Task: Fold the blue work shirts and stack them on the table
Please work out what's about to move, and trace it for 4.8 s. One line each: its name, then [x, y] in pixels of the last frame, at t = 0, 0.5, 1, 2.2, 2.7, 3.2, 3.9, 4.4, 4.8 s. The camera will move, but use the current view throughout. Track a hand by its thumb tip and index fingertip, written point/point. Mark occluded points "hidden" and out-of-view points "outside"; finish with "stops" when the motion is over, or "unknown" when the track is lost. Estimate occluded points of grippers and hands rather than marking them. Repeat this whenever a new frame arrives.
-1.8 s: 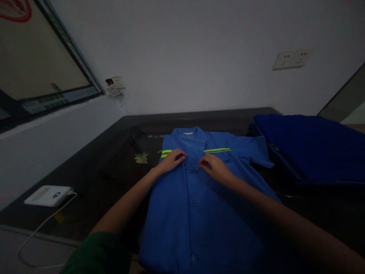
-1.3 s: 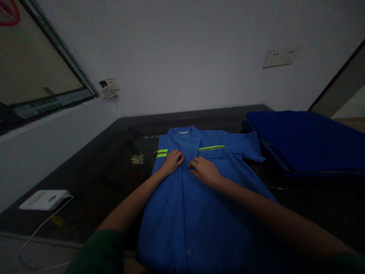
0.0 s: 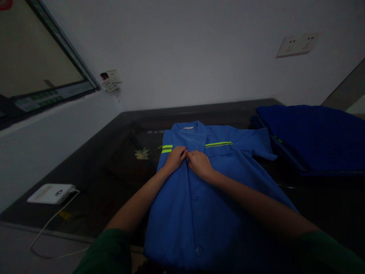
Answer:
light blue work shirt with reflective stripes: [203, 189] [203, 189] [204, 190] [200, 182] [200, 184] [213, 192] [231, 216] [197, 204] [194, 201]
left hand: [187, 151]/[186, 156] [188, 152]/[187, 157] [191, 154]/[191, 143] [174, 135]/[171, 130] [176, 131]/[175, 125] [267, 159]/[275, 147] [214, 118]/[217, 109] [176, 154]/[176, 147] [170, 144]/[174, 128]
right hand: [190, 160]/[187, 157] [189, 166]/[190, 165] [193, 167]/[189, 166] [187, 161]/[182, 156] [243, 192]/[235, 188] outside outside outside outside

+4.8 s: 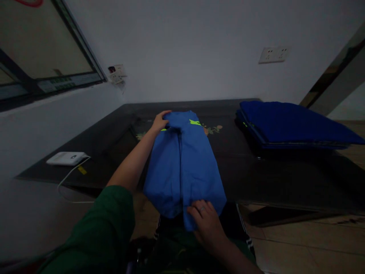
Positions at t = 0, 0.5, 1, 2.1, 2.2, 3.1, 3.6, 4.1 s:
light blue work shirt with reflective stripes: [182, 160] [183, 160] [181, 152] stops
left hand: [167, 123]/[171, 111] [178, 134]/[179, 131] [184, 148]/[189, 147] [178, 138]/[179, 135] [173, 134]/[175, 130] [173, 136]/[176, 135] [176, 139]/[179, 139] [177, 138]/[178, 141]
right hand: [198, 220]/[187, 210] [193, 231]/[186, 218] [204, 171]/[192, 175] [188, 114]/[188, 114] [187, 114]/[187, 114] [182, 134]/[179, 137] [179, 131]/[178, 134] [179, 135]/[178, 133]

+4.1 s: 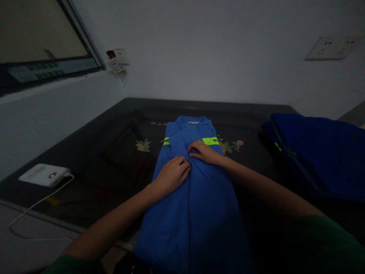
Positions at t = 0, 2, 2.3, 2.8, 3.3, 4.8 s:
light blue work shirt with reflective stripes: [190, 181] [193, 195] [192, 191] [192, 189] [193, 197] [191, 176]
left hand: [189, 169]/[190, 170] outside outside [196, 273]/outside outside [200, 165]/[200, 152]
right hand: [190, 155]/[189, 153] [189, 153]/[191, 153] [189, 153]/[191, 153] [189, 154]/[190, 152] [190, 157]/[190, 148] [201, 126]/[206, 122]

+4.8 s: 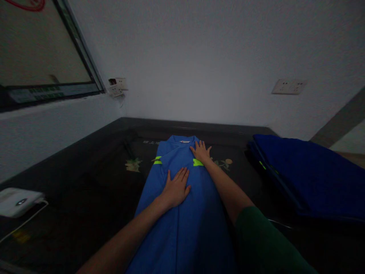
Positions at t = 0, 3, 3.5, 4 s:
light blue work shirt with reflective stripes: [181, 198] hidden [190, 222] [189, 207]

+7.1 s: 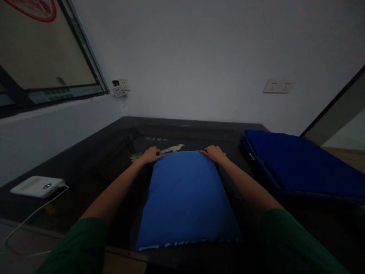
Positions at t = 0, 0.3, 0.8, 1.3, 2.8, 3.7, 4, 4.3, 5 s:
left hand: [165, 156]/[161, 156] [169, 157]/[171, 152] [172, 169]/[175, 162] [173, 199]/[179, 185] [156, 157]/[156, 157] [159, 155]/[157, 157] [155, 156]/[152, 161] [157, 171]/[153, 176] [165, 162]/[166, 158]
right hand: [200, 151]/[205, 153] [201, 151]/[202, 147] [200, 163]/[200, 155] [204, 191]/[202, 178] [216, 179]/[210, 170] [209, 153]/[206, 151] [214, 155]/[213, 151] [232, 191]/[227, 181] [225, 219]/[224, 192]

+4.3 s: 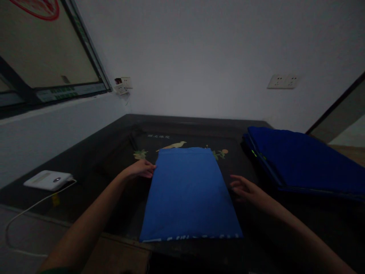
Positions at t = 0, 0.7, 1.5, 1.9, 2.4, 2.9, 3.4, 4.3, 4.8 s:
light blue work shirt with reflective stripes: [188, 191] [185, 189] [265, 148] [316, 147] [310, 157] [311, 157] [305, 159] stops
left hand: [159, 167]/[155, 171] [167, 158]/[168, 155] [230, 121]/[226, 111] unknown
right hand: [232, 187]/[228, 177] [225, 212]/[225, 188] [348, 157]/[334, 137] outside outside outside/[362, 160] unknown

